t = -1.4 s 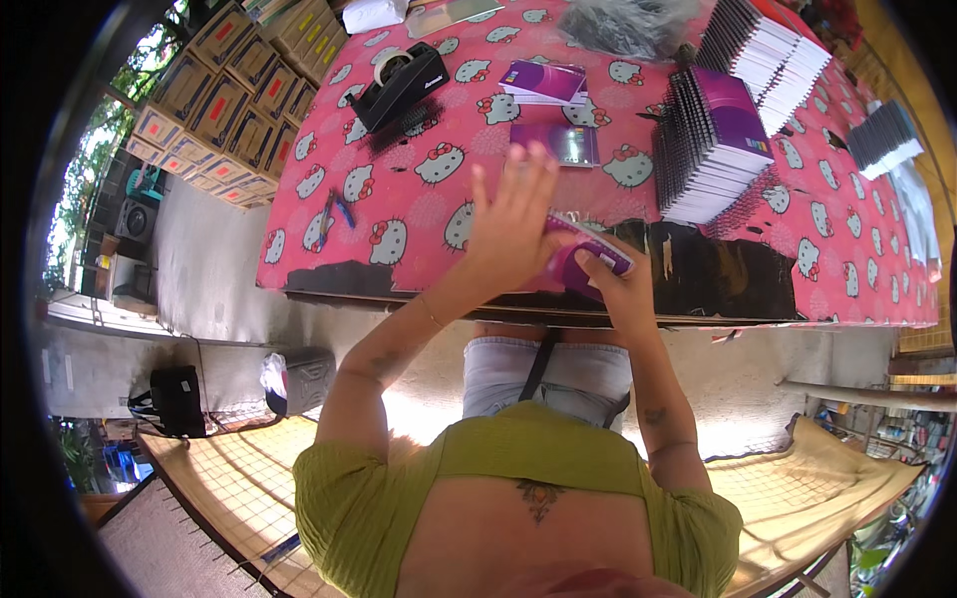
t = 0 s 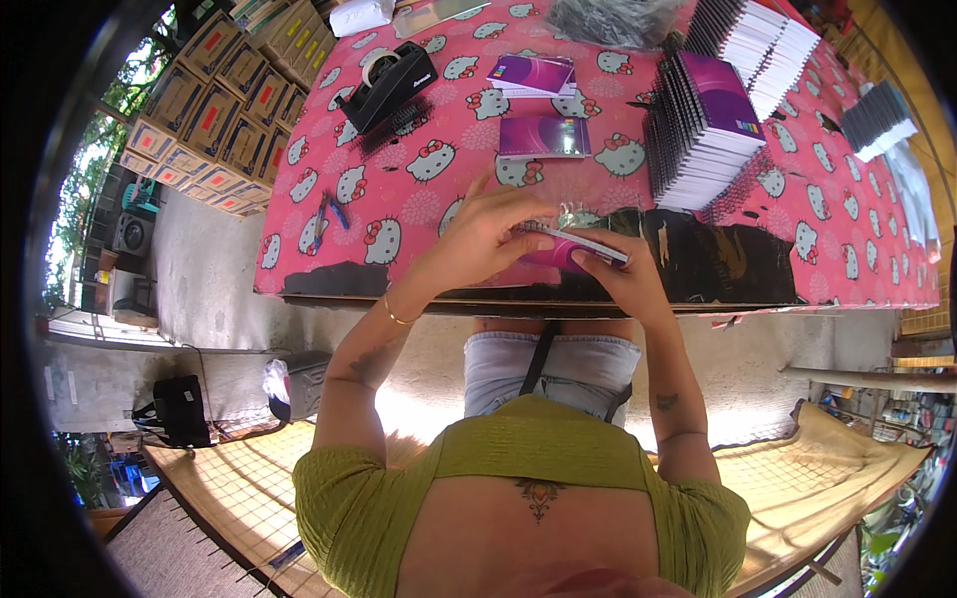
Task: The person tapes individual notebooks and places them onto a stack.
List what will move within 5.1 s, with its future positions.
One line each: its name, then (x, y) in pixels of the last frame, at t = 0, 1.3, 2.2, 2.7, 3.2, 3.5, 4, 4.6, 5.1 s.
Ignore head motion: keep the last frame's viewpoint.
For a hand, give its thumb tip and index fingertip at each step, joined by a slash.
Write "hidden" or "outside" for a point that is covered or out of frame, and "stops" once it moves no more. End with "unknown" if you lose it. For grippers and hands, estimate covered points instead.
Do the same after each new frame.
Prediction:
purple spiral notebook: (565, 248) (570, 247) (576, 242) (543, 241) (572, 251) (572, 251) (537, 238) (575, 257) (589, 264)
left hand: (544, 245)/(553, 212) (547, 246)/(550, 218) (583, 266)/(556, 190) (592, 308)/(578, 239) (582, 248)/(583, 234) (584, 250)/(583, 235) (591, 281)/(591, 237) (581, 249)/(583, 232) (592, 259)/(594, 239)
right hand: (576, 257)/(568, 233) (574, 254)/(569, 230) (571, 243)/(568, 224) (571, 252)/(563, 227) (564, 255)/(564, 240) (562, 253)/(563, 242) (562, 253)/(565, 246) (606, 252)/(603, 241) (614, 245)/(621, 238)

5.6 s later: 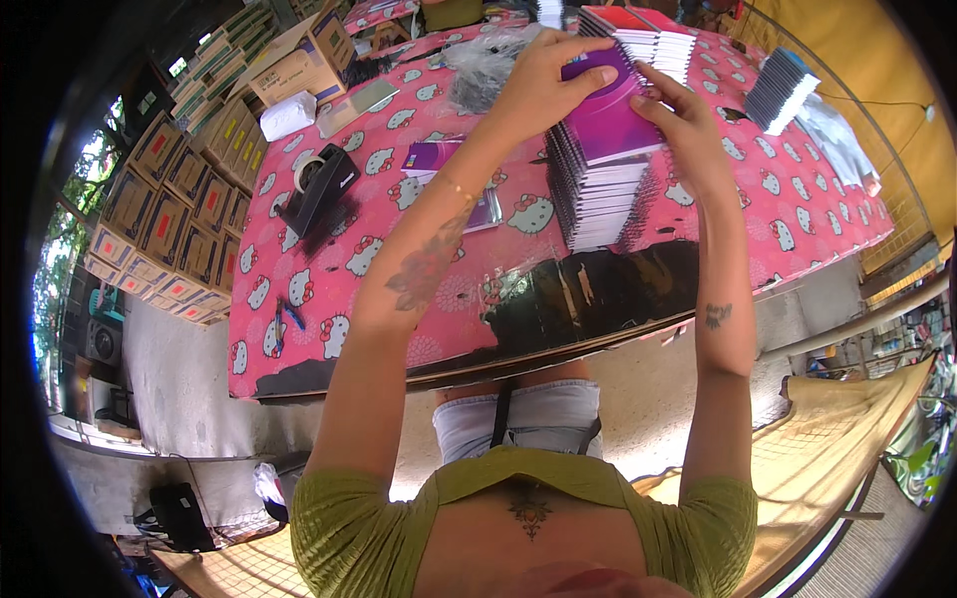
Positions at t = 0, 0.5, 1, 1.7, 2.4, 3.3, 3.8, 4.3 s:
purple spiral notebook: (610, 105) (602, 130) stops
bunch of purple unbound notebooks: (429, 155) (429, 155) (445, 155) (449, 155) (411, 171) (396, 177) (387, 182) (359, 176)
small bunch of purple unbound notebooks: hidden hidden hidden hidden (443, 188) (431, 192) (420, 183) (419, 180)
left hand: (610, 75)/(614, 49) (490, 157)/(490, 138) (451, 176)/(453, 158) (434, 153)/(431, 164) (404, 165)/(406, 166) (388, 178)/(387, 178) (377, 185)/(381, 183) (354, 180)/(352, 176)
right hand: (635, 98)/(629, 70) (606, 352)/(568, 345) (509, 224)/(492, 210) (463, 156)/(480, 150) (432, 146)/(440, 166) (433, 173)/(439, 171) (418, 188)/(417, 170) (428, 175)/(426, 165)

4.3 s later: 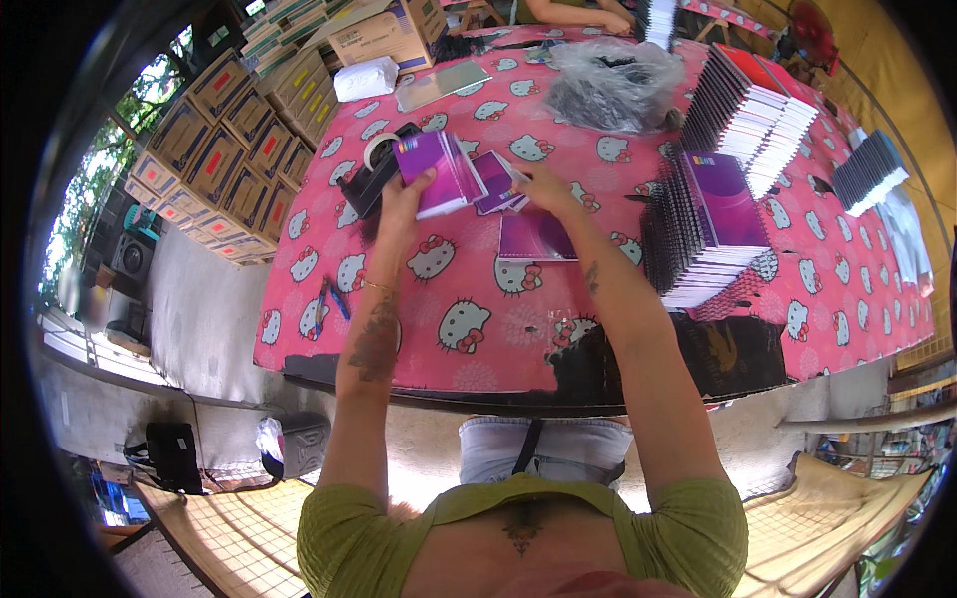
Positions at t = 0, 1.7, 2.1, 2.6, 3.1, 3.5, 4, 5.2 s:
bunch of purple unbound notebooks: (438, 170) (530, 254) stops
small bunch of purple unbound notebooks: (498, 182) (505, 170) (474, 137) (475, 149) (503, 265) (528, 304) (538, 292) hidden
left hand: (430, 171)/(427, 165) (499, 161)/(498, 146) (455, 134)/(450, 130) (450, 148)/(446, 139) (483, 274)/(463, 242) (501, 319)/(470, 276) (504, 300)/(482, 264) (543, 320)/(552, 292)
right hand: (509, 179)/(508, 167) (521, 197)/(534, 171) (522, 185)/(541, 157) (533, 171)/(537, 139) (542, 286)/(542, 236) (554, 322)/(575, 267) (570, 304)/(582, 264) (575, 322)/(596, 288)

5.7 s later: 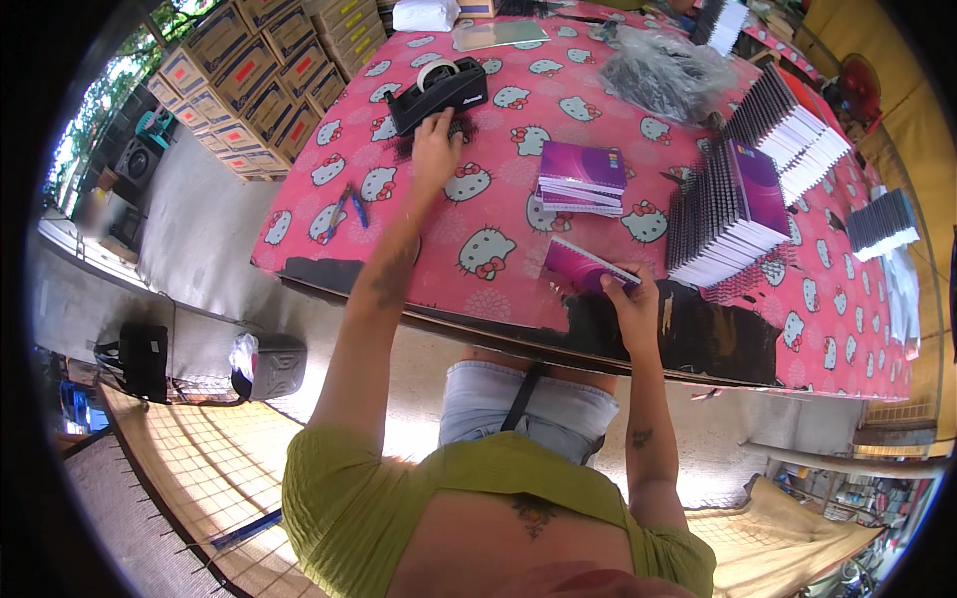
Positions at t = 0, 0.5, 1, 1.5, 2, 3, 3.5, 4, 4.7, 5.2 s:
purple spiral notebook: (588, 269) (590, 276) (588, 276) (588, 278) (593, 293) (598, 305) (582, 304) (586, 304) (597, 308) (565, 291)
bunch of black spiral coils: (435, 139) (467, 158) stops
left hand: (476, 141)/(473, 122) (489, 176)/(494, 158) (536, 257)/(544, 238) (549, 258)/(557, 238) (577, 278)/(583, 228) (582, 339)/(582, 279) (579, 358)/(573, 293) (584, 349)/(573, 284) (595, 350)/(589, 280) (600, 354)/(601, 291)
right hand: (609, 278)/(615, 271) (601, 288)/(604, 267) (600, 290)/(598, 269) (602, 292)/(599, 274) (602, 300)/(601, 279) (601, 312)/(600, 288) (587, 313)/(587, 289) stops

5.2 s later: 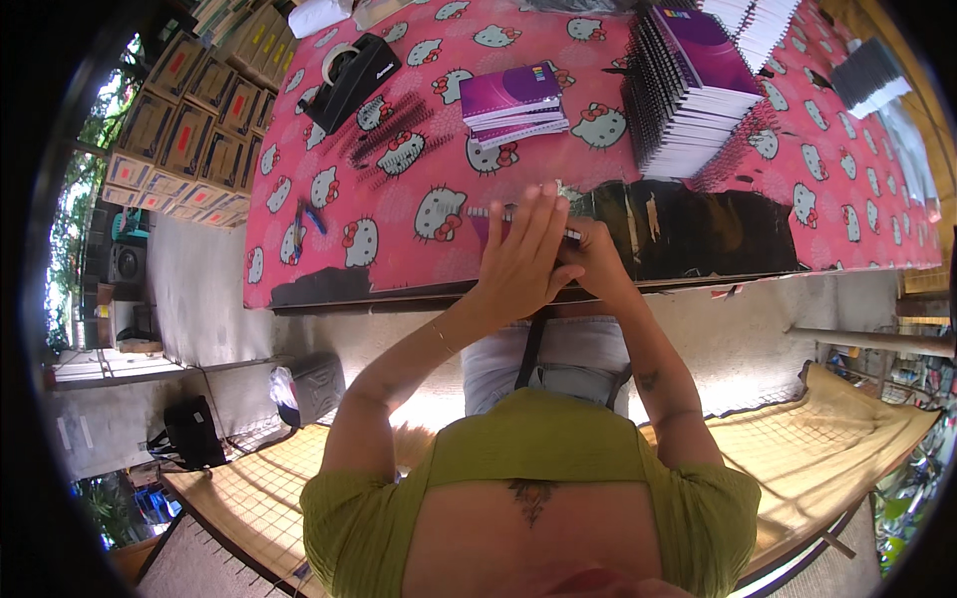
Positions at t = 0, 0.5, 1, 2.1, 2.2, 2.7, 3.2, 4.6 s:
purple spiral notebook: (517, 232) (563, 242) (560, 243) (699, 44) stops
purple spiral notebook: (510, 90) (510, 90) (510, 90) (510, 90) (496, 90) (546, 214) (547, 212) (546, 220)
left hand: (579, 286)/(557, 218) (560, 241)/(563, 221) (551, 248)/(560, 224) (541, 79)/(549, 57) (501, 115)/(510, 94) (537, 214)/(520, 171) (438, 142)/(440, 121) (535, 240)/(509, 176)
right hand: (549, 246)/(541, 227) (586, 242)/(581, 223) (585, 237)/(588, 229) (804, 163)/(821, 141) (799, 199)/(812, 178) (573, 220)/(586, 186) (566, 216)/(565, 195) (559, 226)/(556, 200)

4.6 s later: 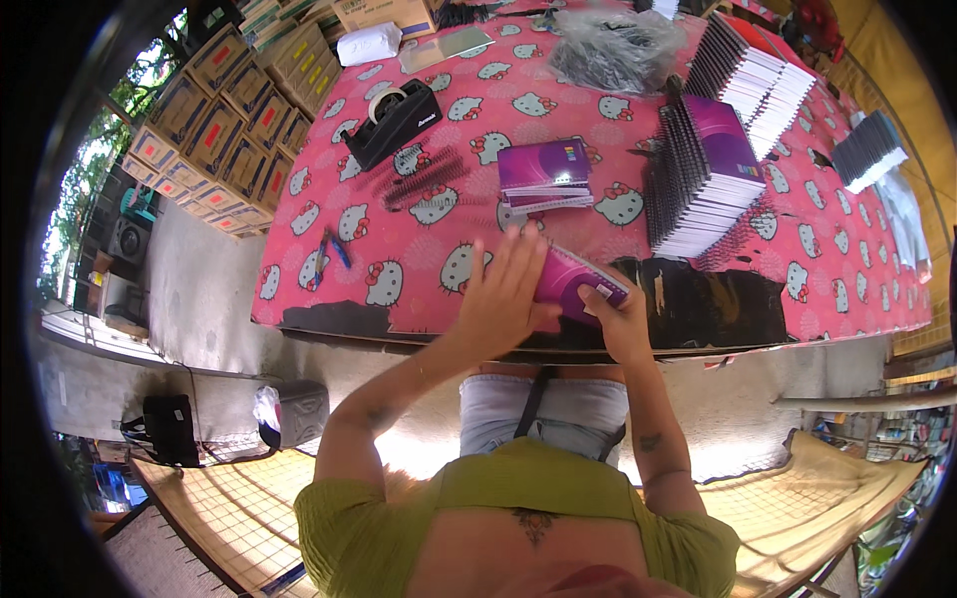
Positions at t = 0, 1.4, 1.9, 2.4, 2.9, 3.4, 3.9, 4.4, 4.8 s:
purple spiral notebook: (573, 286) (572, 293) (560, 292) (571, 308) (583, 309) (648, 234) (722, 132) stops
purple unbound notebook: (543, 164) (543, 164) (543, 164) (543, 164) (543, 164) (543, 164) (543, 164) (549, 160) (580, 279)
left hand: (555, 303)/(540, 241) (588, 345)/(568, 278) (585, 340)/(568, 277) (586, 315)/(579, 262) (576, 311)/(579, 298) (641, 250)/(641, 205) (701, 99)/(693, 77) (538, 207)/(553, 185) (475, 199)/(476, 186)
right hand: (578, 292)/(576, 268) (577, 306)/(572, 286) (569, 305)/(563, 278) (566, 315)/(558, 286) (600, 313)/(597, 300) (656, 270)/(690, 219) (740, 143)/(755, 124) (633, 244)/(647, 201) (595, 281)/(607, 261)

